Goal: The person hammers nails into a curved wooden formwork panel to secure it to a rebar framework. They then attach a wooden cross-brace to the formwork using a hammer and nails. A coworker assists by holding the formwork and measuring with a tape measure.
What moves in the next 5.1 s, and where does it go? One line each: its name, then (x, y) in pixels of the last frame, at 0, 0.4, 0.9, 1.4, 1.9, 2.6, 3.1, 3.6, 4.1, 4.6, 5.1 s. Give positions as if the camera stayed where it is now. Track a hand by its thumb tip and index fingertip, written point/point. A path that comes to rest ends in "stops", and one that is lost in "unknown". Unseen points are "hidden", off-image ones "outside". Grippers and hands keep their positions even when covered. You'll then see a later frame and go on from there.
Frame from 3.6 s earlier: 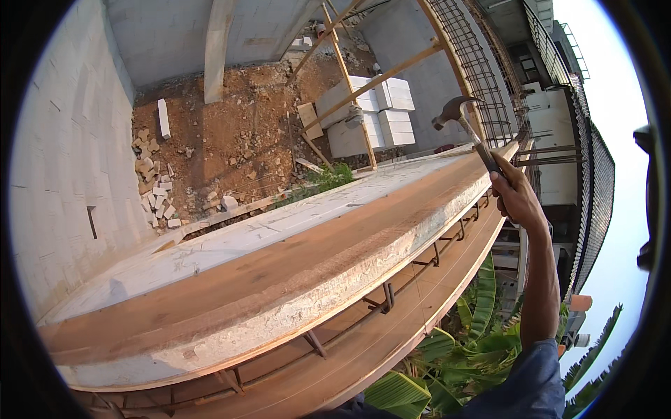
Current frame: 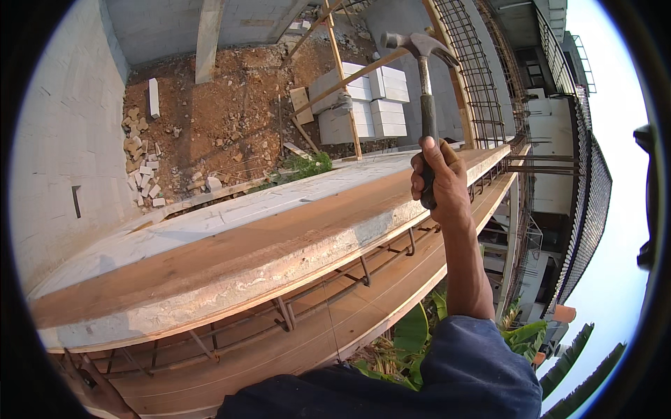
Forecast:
claw hammer with black grip: (427, 105) (182, 366) (179, 329) (180, 316) (181, 313) (180, 330) (165, 335) (145, 355) outside (379, 342) (328, 345)
left hand: (79, 358)/(65, 351) (113, 416)/(104, 403) (192, 373)/(195, 369) (182, 345)/(183, 340) (179, 343)/(178, 336) (177, 353)/(176, 345) (169, 391)/(167, 380) (124, 382)/(112, 364) (135, 377)/(120, 359) (342, 342)/(344, 317) (323, 336)/(320, 313)
right hand: (427, 138)/(420, 154) (202, 390)/(208, 360) (194, 346)/(200, 334) (193, 329)/(205, 319) (193, 324)/(200, 314) (189, 338)/(198, 332) (182, 342)/(189, 331) (168, 350)/(169, 344) outside (379, 342)/(371, 344) (331, 340)/(322, 346)

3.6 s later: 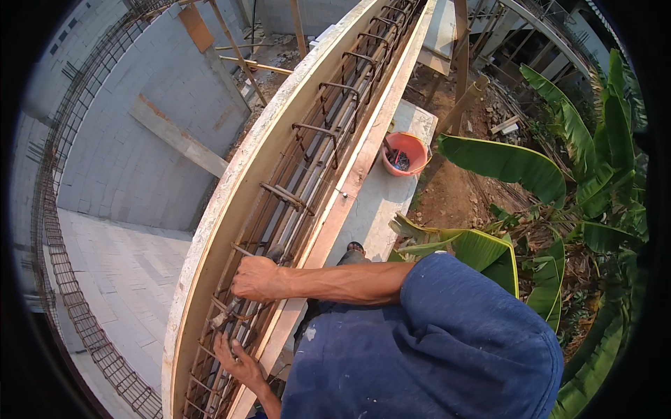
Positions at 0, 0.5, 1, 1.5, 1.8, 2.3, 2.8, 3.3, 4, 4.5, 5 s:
claw hammer with black grip: (235, 304) (232, 263) (445, 180) (441, 232) (449, 189) (451, 167) (440, 167) (400, 184) (408, 156) (407, 160) (404, 161)
left hand: (231, 342)/(224, 335) (237, 332)/(230, 329) (337, 184)/(324, 168) (338, 197)/(323, 184) (342, 200)/(328, 192) (441, 121)/(434, 120) (395, 140)/(391, 146) (381, 140)/(376, 142) (362, 144)/(354, 138) (365, 148)/(360, 140) (364, 153)/(355, 150)
right hand: (251, 292)/(251, 288) (265, 283)/(273, 267) (439, 178)/(445, 190) (433, 224)/(440, 238) (444, 185)/(448, 197) (448, 161)/(449, 169) (434, 156)/(434, 160) (395, 176)/(394, 181) (405, 152)/(404, 156) (404, 156)/(403, 159) (400, 157)/(400, 160)

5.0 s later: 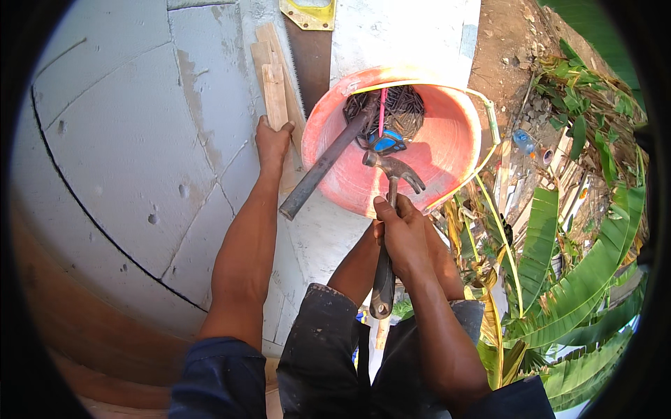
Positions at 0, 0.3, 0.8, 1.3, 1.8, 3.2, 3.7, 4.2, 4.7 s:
claw hammer with black grip: (390, 215) (391, 213) (396, 214) (390, 219) (390, 218) (400, 216) (431, 265) hidden hidden
pale wooden strip: (277, 115) (278, 116) (264, 120) (254, 157) (256, 148) (261, 89) (108, 123) hidden hidden
tan wooden strip: (287, 84) (287, 84) (287, 84) (287, 84) (287, 84) (266, 93) (82, 182) hidden hidden
left hand: (290, 121)/(271, 114) (287, 116)/(286, 113) (270, 117)/(269, 117) (240, 136)/(259, 146) (259, 132)/(261, 134) (275, 98)/(246, 89) (160, 154)/(92, 169) unknown
right hand: (377, 198)/(378, 206) (378, 198)/(379, 205) (385, 196)/(387, 205) (382, 199)/(381, 203) (379, 200)/(379, 205) (387, 202)/(388, 204) (437, 231)/(408, 260) unknown

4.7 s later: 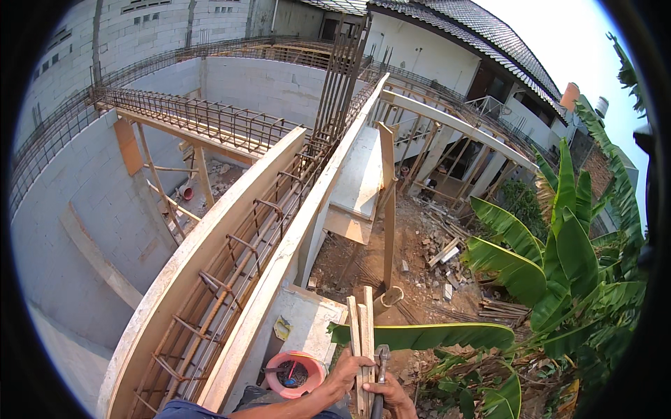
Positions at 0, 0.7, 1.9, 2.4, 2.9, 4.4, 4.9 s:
claw hammer with black grip: (381, 381) (298, 373) (321, 176) (314, 184) (302, 198) (220, 274) (298, 197)
pale wooden strip: (369, 340) (270, 332) (300, 169) (289, 174) (285, 197) (294, 183) (290, 187)
whitish wooden strip: (363, 351) (228, 355) (165, 344) (192, 357) (199, 360) (171, 284) (194, 342)
tan wooden strip: (355, 351) (211, 359) (155, 332) (186, 346) (193, 350) (172, 276) (193, 340)
left hand: (373, 361)/(371, 346) (226, 363)/(239, 344) (153, 324)/(151, 329) (176, 332)/(176, 341) (180, 335)/(184, 344) (172, 282)/(165, 283) (173, 339)/(170, 339)
right hand: (364, 385)/(360, 374) (271, 370)/(276, 357) (307, 164)/(314, 170) (298, 172)/(306, 183) (287, 193)/(299, 202) (211, 275)/(202, 268) (283, 203)/(288, 197)

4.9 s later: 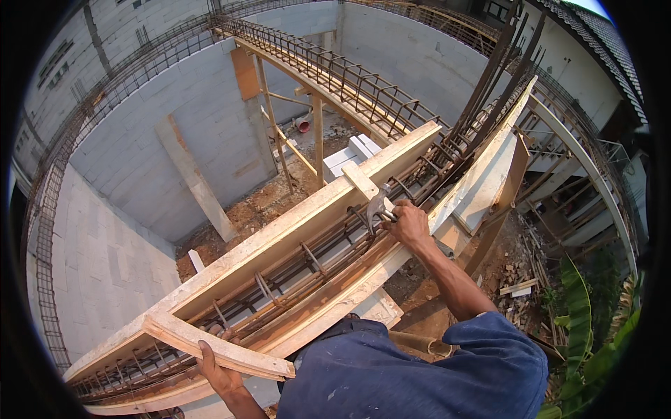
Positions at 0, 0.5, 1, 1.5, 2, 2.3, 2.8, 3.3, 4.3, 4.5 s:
claw hammer with black grip: (403, 221) (418, 190) (296, 307) (261, 315) (248, 326) (260, 321) (262, 317) (263, 310) (256, 317) (259, 315)
pale wooden strip: (396, 215) (413, 190) (419, 198) stops
whitish wooden strip: (220, 344) (214, 345) (260, 300) (249, 315) (232, 319) (241, 315) (244, 313) (247, 310) (240, 314) (242, 313)
tan wooden strip: (215, 355) (212, 355) (254, 301) (170, 352) (165, 367) (169, 375) (134, 371) (127, 370) (128, 378) (130, 375)
left hand: (198, 340)/(200, 329) (190, 345)/(195, 334) (240, 291)/(248, 284) (137, 347)/(153, 337) (135, 356)/(150, 354) (142, 365)/(148, 361) (116, 356)/(114, 362) (110, 358)/(107, 361) (116, 366)/(112, 365) (118, 365)/(114, 364)
right hand: (382, 223)/(392, 215) (410, 195)/(421, 191) (267, 323)/(279, 309) (247, 324)/(267, 320) (224, 328)/(245, 324) (242, 328)/(260, 320) (244, 323)/(265, 318) (248, 316)/(271, 311) (238, 326)/(262, 320) (242, 322)/(263, 317)

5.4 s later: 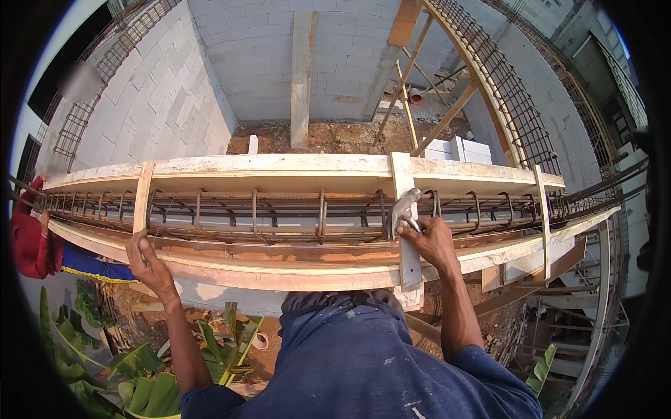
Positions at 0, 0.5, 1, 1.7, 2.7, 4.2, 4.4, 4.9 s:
claw hammer with black grip: (419, 233) (468, 255) (469, 254) (464, 235) (464, 211) (456, 212) (457, 215) (458, 218)
left hand: (142, 239)/(144, 232) (320, 327)/(317, 324) (355, 314)/(357, 312) (351, 302)/(348, 297) (378, 283)/(372, 281) (371, 284)/(366, 283) (368, 287)/(364, 286) (365, 296)/(362, 295)
right hand: (398, 230)/(410, 234) (447, 241)/(447, 240) (450, 245)/(448, 233) (447, 237)/(449, 218) (451, 213)/(457, 223) (444, 220)/(450, 222) (446, 218)/(455, 226) (447, 226)/(456, 220)

